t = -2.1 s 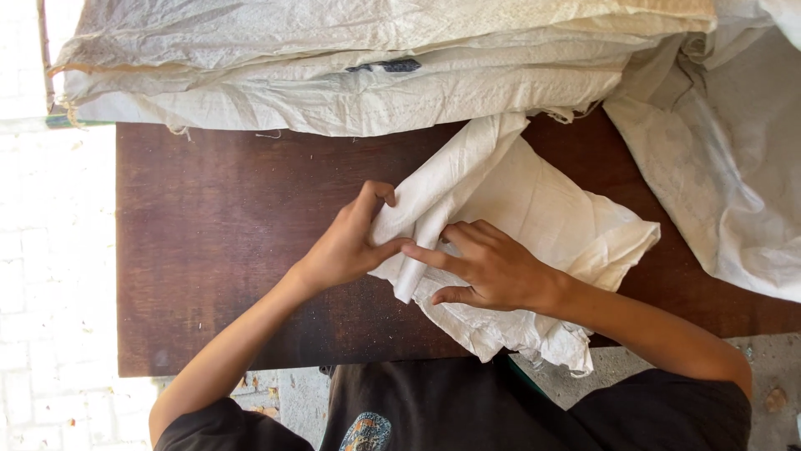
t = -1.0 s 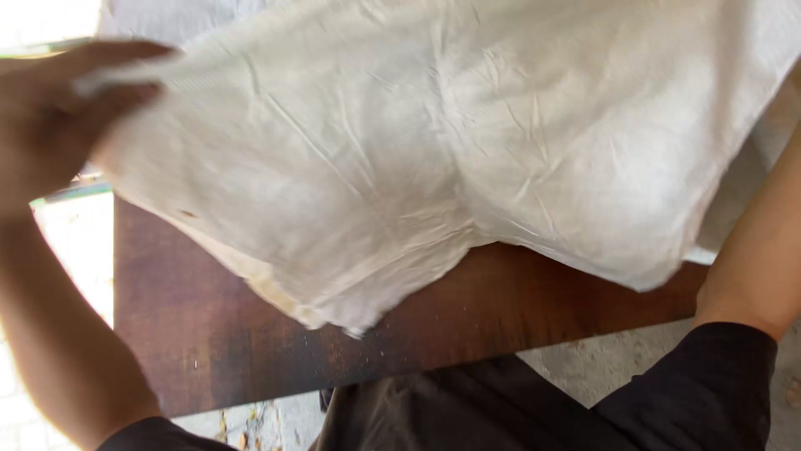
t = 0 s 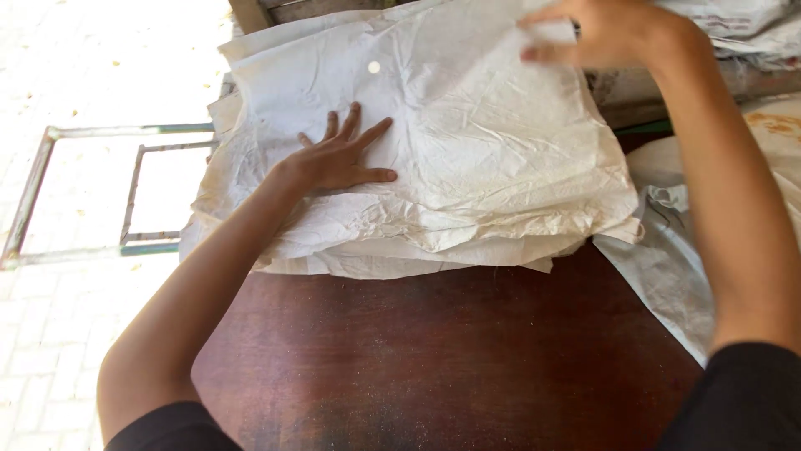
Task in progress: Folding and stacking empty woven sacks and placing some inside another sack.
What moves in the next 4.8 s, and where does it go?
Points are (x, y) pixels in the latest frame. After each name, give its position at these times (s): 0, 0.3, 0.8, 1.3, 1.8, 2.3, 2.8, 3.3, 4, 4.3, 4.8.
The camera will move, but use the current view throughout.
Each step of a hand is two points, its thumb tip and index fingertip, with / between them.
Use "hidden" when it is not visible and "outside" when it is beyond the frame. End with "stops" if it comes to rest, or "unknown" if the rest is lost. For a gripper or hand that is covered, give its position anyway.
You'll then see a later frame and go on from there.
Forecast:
crumpled white woven sack: (413, 132) (410, 121) (439, 134) stops
white woven sack with stitched hem: hidden hidden hidden hidden hidden hidden (674, 257) (692, 273) (640, 271) (655, 269) (654, 273)
left hand: (396, 180)/(388, 119) (397, 177)/(392, 115) (480, 277)/(494, 264) (624, 324)/(640, 321) (668, 229)/(676, 206) (691, 225)/(697, 211) (678, 274)/(656, 242) (654, 282)/(644, 252) (576, 270)/(555, 253) (594, 290)/(591, 240) (579, 250)/(571, 273)
right hand: (520, 82)/(518, 32) (508, 168)/(504, 110) (669, 200)/(664, 195) (706, 274)/(714, 268) (656, 278)/(669, 263) (650, 287)/(671, 271) (671, 286)/(740, 266) (757, 288)/(758, 274) (688, 272)/(736, 255) (691, 274)/(738, 253) (713, 277)/(749, 253)

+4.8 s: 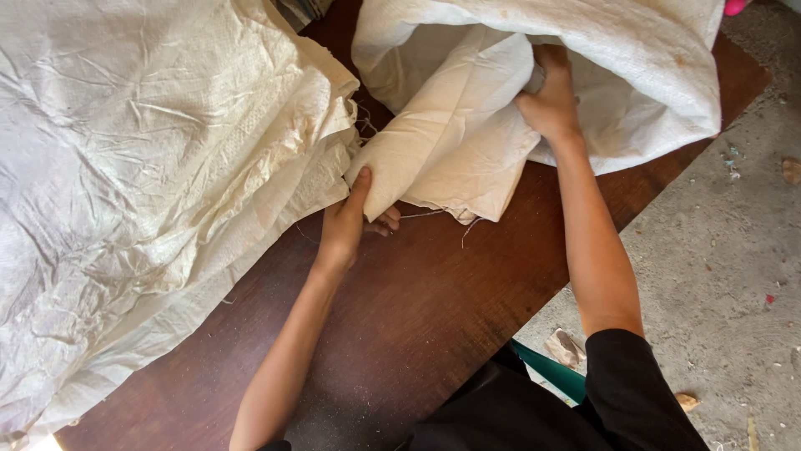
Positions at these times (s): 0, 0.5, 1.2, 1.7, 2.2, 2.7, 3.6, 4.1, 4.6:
white woven sack with stitched hem: (451, 132) (447, 130) (430, 235) (369, 311) (363, 335) (368, 364) (354, 338) (350, 324) (345, 330)
left hand: (365, 172)/(382, 191) (406, 221)/(346, 176) (326, 339)/(341, 307) (302, 391)/(232, 344) (273, 416)/(240, 368) outside/(198, 409) (204, 381)/(211, 334) (314, 364)/(263, 312) (332, 349)/(285, 294)
right hand: (503, 92)/(517, 45) (488, 104)/(504, 37) (482, 243)/(456, 204) (328, 382)/(272, 324) (327, 433)/(304, 396) (406, 263)/(376, 252) (411, 190)/(379, 180) (399, 260)/(370, 215) (346, 312)/(306, 269)

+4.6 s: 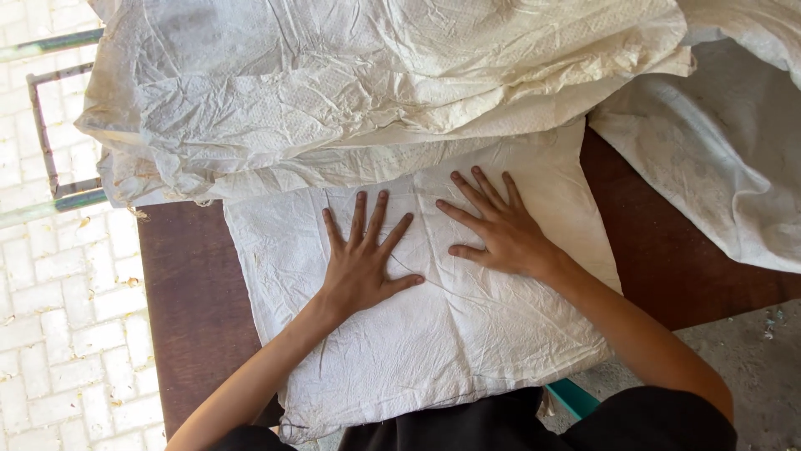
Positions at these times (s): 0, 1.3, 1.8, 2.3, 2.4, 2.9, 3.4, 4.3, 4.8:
white woven sack with stitched hem: (432, 276) (457, 257) (382, 3) (367, 19) (367, 19) outside outside outside outside
stack of flat white woven sacks: (369, 150) (369, 150) (369, 150) (369, 150) (369, 150) (354, 124) (352, 92) stops
left hand: (425, 282)/(411, 214) (271, 378)/(252, 358) (125, 0)/outside outside (174, 230)/outside (241, 154)/(313, 125) (241, 126)/(303, 82) (399, 227)/(388, 198) (399, 227)/(384, 199)
right hand: (449, 258)/(437, 203) (668, 288)/(669, 261) outside outside (547, 175)/(551, 4) (481, 74)/(429, 92) (447, 71)/(421, 45) (406, 245)/(397, 206) (408, 241)/(395, 206)

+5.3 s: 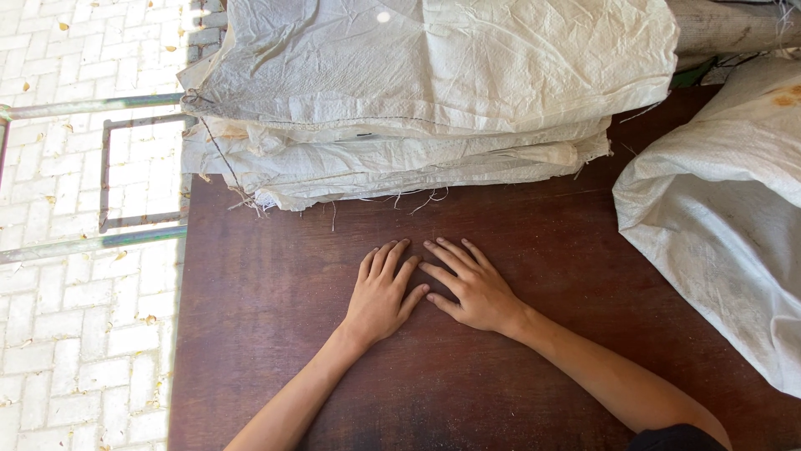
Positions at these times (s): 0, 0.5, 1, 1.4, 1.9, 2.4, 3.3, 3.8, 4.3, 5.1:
white woven sack with stitched hem: (436, 60) (436, 60) (436, 60) (436, 60) (436, 60) (406, 77) (422, 177) (397, 239) (410, 261) (415, 203)
left hand: (425, 286)/(413, 255) (425, 286)/(413, 255) (424, 287)/(412, 255) (424, 290)/(414, 258) (423, 291)/(412, 258) (422, 290)/(411, 260) (291, 273)/(324, 232) (318, 268)/(314, 250) (286, 319)/(317, 300) (308, 265)/(274, 231)
right hand: (428, 300)/(423, 264) (428, 300)/(423, 264) (428, 300)/(423, 264) (428, 304)/(422, 268) (436, 289)/(438, 251) (549, 108)/(565, 36) (435, 344)/(446, 324) (551, 248)/(582, 194) (535, 292)/(520, 278) (539, 249)/(561, 224)

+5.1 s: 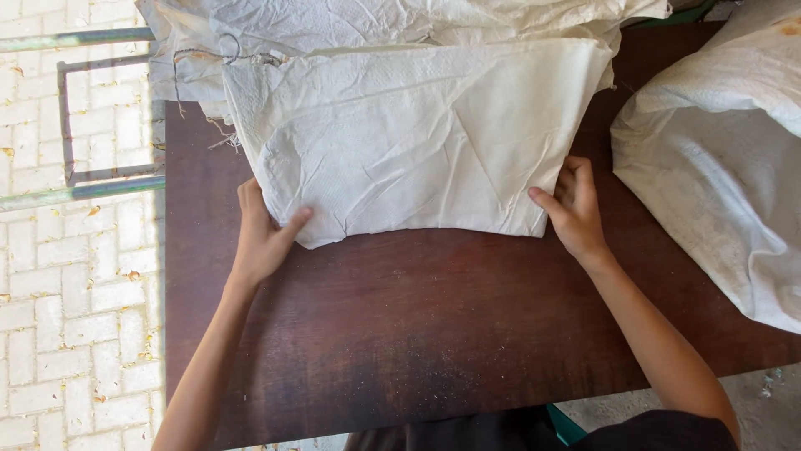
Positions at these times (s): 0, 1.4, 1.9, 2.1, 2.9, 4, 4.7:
white woven sack with stitched hem: (413, 140) (436, 215) (437, 213) (431, 217) stops
left hand: (307, 207)/(272, 173) (435, 285)/(427, 226) (445, 305)/(429, 281) (438, 319)/(425, 300) (436, 310)/(419, 302) (436, 305)/(417, 303) (420, 308)/(429, 297)
right hand: (531, 189)/(552, 165) (514, 178)/(553, 145) (456, 305)/(455, 300) (454, 312)/(454, 301) (452, 306)/(452, 301) (453, 305)/(451, 300) (457, 311)/(445, 301)

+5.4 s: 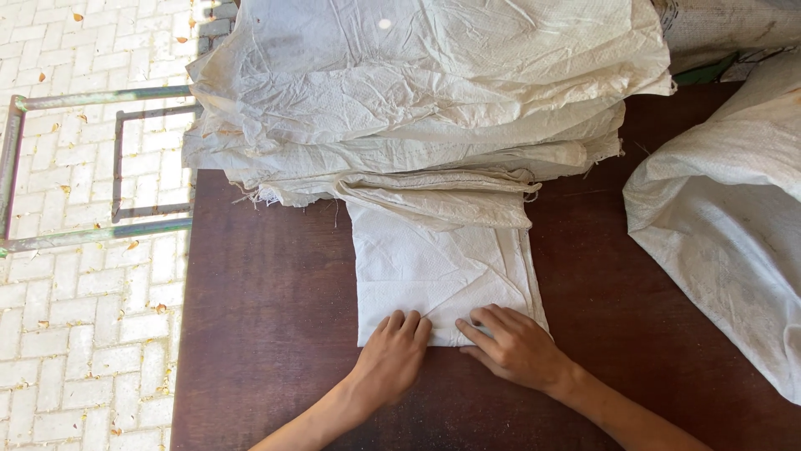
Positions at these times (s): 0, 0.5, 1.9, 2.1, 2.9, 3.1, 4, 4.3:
left hand: (414, 347)/(414, 334) (446, 346)/(424, 316) (444, 343)/(429, 322) (442, 343)/(428, 322) (442, 345)/(435, 322) (438, 340)/(431, 320) (433, 337)/(425, 315) (440, 338)/(428, 311)
right hand: (464, 354)/(459, 323) (466, 349)/(465, 328) (464, 350)/(465, 322) (463, 347)/(462, 325) (470, 343)/(473, 323) (470, 346)/(478, 320) (473, 344)/(483, 311) (480, 335)/(487, 310)

